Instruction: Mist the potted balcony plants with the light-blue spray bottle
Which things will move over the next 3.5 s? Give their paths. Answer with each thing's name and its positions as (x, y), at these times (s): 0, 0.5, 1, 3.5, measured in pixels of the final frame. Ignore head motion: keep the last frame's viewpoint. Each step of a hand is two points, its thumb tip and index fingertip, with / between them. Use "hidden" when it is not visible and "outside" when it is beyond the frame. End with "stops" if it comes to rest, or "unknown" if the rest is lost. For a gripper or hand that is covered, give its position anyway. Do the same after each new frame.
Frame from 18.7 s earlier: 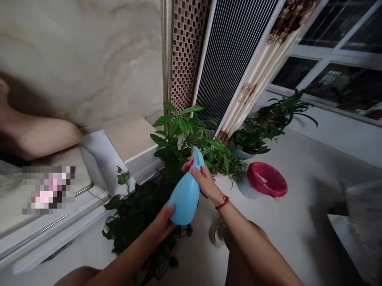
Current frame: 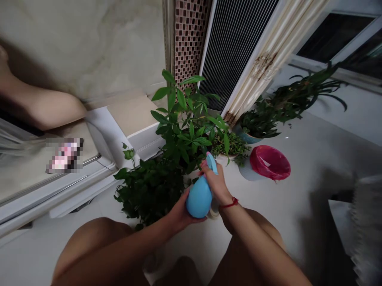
light-blue spray bottle: (201, 191) (198, 203) (198, 201) (203, 204)
right hand: (200, 165)/(200, 164) (197, 177)/(199, 176) (198, 174)/(201, 176) (203, 173)/(204, 176)

